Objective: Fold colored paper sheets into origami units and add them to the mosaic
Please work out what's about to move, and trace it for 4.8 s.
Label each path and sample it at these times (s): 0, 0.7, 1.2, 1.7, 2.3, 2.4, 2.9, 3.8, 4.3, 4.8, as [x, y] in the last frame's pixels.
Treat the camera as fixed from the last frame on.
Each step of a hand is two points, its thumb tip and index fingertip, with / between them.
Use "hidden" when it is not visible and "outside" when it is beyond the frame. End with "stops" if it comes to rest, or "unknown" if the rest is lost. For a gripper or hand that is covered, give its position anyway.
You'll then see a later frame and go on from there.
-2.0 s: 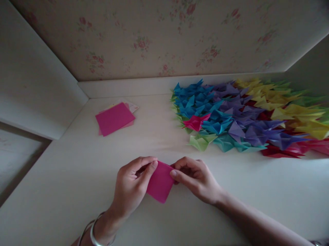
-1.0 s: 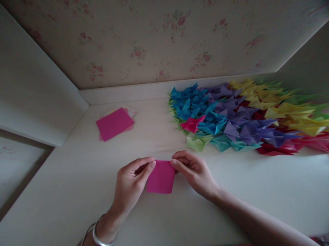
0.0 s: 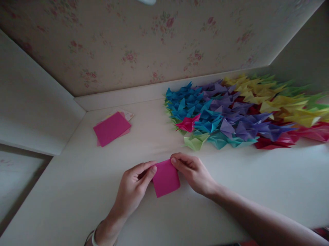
folded pink origami paper: [166, 178] [173, 180] [173, 182] [166, 172] [171, 172] [169, 173] [157, 156] [151, 149] stops
left hand: [156, 168]/[158, 165] [167, 163]/[165, 176] [165, 165]/[165, 177] [157, 160]/[157, 169] [157, 164]/[159, 153] [157, 166]/[157, 153] [151, 156]/[149, 163] [147, 159]/[139, 160] [155, 163]/[157, 159] [152, 160]/[152, 155]
right hand: [171, 159]/[174, 170] [169, 158]/[170, 169] [169, 160]/[176, 173] [171, 157]/[177, 170] [170, 155]/[180, 167] [169, 154]/[178, 165] [179, 151]/[173, 143] [170, 158]/[170, 161] [171, 155]/[172, 162] [168, 158]/[170, 167]

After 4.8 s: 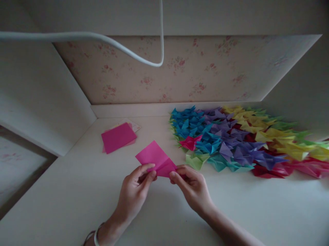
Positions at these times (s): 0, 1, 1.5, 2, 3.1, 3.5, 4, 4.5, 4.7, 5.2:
folded pink origami paper: [157, 161] [159, 162] [161, 161] [160, 161] [160, 165] [158, 162] [156, 162] [161, 164] [163, 166] [164, 163]
left hand: [156, 172]/[156, 168] [157, 173]/[154, 165] [154, 170]/[155, 164] [159, 176]/[157, 170] [162, 173]/[163, 174] [158, 171]/[158, 171] [157, 171]/[155, 176] [158, 172]/[158, 178] [161, 174]/[163, 179] [153, 170]/[149, 164]
right hand: [171, 173]/[172, 182] [172, 170]/[175, 182] [175, 168]/[176, 180] [175, 167]/[176, 180] [173, 169]/[174, 170] [170, 176]/[176, 170] [174, 171]/[179, 177] [171, 172]/[170, 166] [170, 170]/[166, 171] [170, 170]/[165, 169]

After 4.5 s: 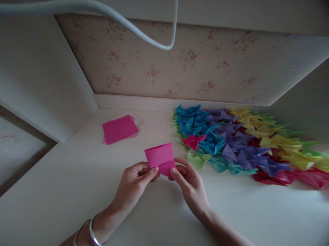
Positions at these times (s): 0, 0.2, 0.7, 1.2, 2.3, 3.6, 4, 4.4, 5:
folded pink origami paper: [162, 160] [164, 162] [166, 159] [165, 159] [163, 160] [160, 167] [152, 158] [156, 169] [163, 164]
left hand: [159, 168]/[159, 173] [161, 170]/[163, 174] [154, 165]/[150, 158] [159, 168]/[158, 160] [161, 172]/[162, 171] [163, 173]/[164, 183] [155, 163]/[155, 171] [154, 166]/[156, 161] [153, 164]/[157, 159]
right hand: [172, 168]/[171, 163] [171, 167]/[167, 168] [172, 167]/[167, 165] [172, 167]/[171, 159] [172, 165]/[166, 169] [162, 178]/[164, 170] [170, 169]/[172, 169] [177, 173]/[180, 156] [166, 182]/[162, 181]

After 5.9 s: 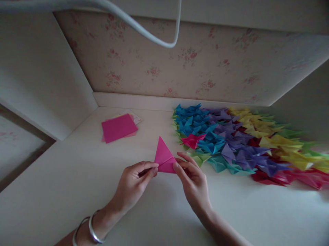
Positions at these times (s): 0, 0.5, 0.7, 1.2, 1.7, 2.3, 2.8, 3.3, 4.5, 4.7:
folded pink origami paper: [164, 158] [165, 161] [164, 163] [164, 164] [164, 165] [156, 157] [165, 176] [164, 177] [165, 183] [170, 186]
left hand: [157, 169]/[159, 166] [161, 169]/[161, 166] [162, 170]/[165, 174] [161, 169]/[161, 175] [161, 171]/[162, 180] [152, 159]/[152, 165] [158, 169]/[158, 167] [169, 185]/[166, 178] [166, 186]/[170, 170] [158, 180]/[170, 170]
right hand: [175, 164]/[172, 168] [174, 164]/[175, 171] [173, 164]/[176, 168] [173, 165]/[175, 167] [161, 175]/[168, 164] [167, 168]/[166, 168] [168, 170]/[164, 178] [165, 174]/[160, 170] [168, 180]/[174, 157] [167, 175]/[177, 156]

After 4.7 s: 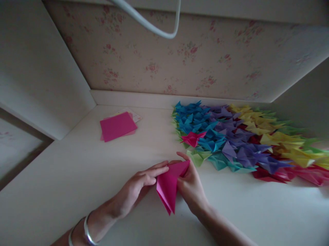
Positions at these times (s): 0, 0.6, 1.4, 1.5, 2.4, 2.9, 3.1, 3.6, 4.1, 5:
folded pink origami paper: [170, 184] [176, 186] [173, 184] [168, 177] [161, 191] [160, 200] [153, 184] [161, 172] stops
left hand: [157, 179]/[170, 168] [166, 184]/[172, 171] [158, 170]/[161, 173] [155, 165]/[158, 169] [158, 167]/[159, 174] [160, 170]/[157, 181] [154, 162]/[152, 172] [155, 166]/[158, 161] [158, 174]/[161, 162] [159, 175]/[161, 159]
right hand: [167, 174]/[177, 154] [166, 176]/[175, 153] [168, 182]/[169, 154] [170, 177]/[171, 155] [165, 172]/[165, 184] [162, 177]/[165, 193] [166, 173]/[165, 189] [173, 165]/[169, 161] [177, 168]/[172, 166] [172, 181]/[169, 162]

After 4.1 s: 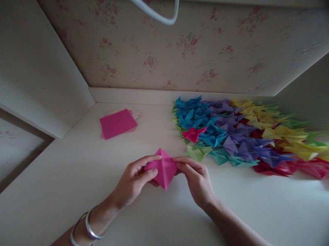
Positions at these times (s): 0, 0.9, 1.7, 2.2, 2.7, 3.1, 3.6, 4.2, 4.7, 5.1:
folded pink origami paper: [162, 168] [162, 169] [164, 168] [162, 176] [163, 173] [164, 173] [164, 174] [166, 176] [168, 174] [169, 173]
left hand: [159, 169]/[162, 158] [160, 171]/[162, 155] [164, 174]/[166, 160] [153, 175]/[167, 167] [156, 177]/[170, 170] [160, 179]/[168, 172] [156, 178]/[168, 174] [165, 177]/[171, 183] [166, 174]/[172, 173] [164, 172]/[171, 169]
right hand: [177, 163]/[173, 162] [173, 177]/[170, 158] [171, 169]/[167, 162] [171, 174]/[168, 172] [171, 175]/[168, 170] [171, 177]/[168, 171] [171, 177]/[168, 174] [170, 172]/[167, 177] [172, 163]/[173, 176] [175, 161]/[175, 171]

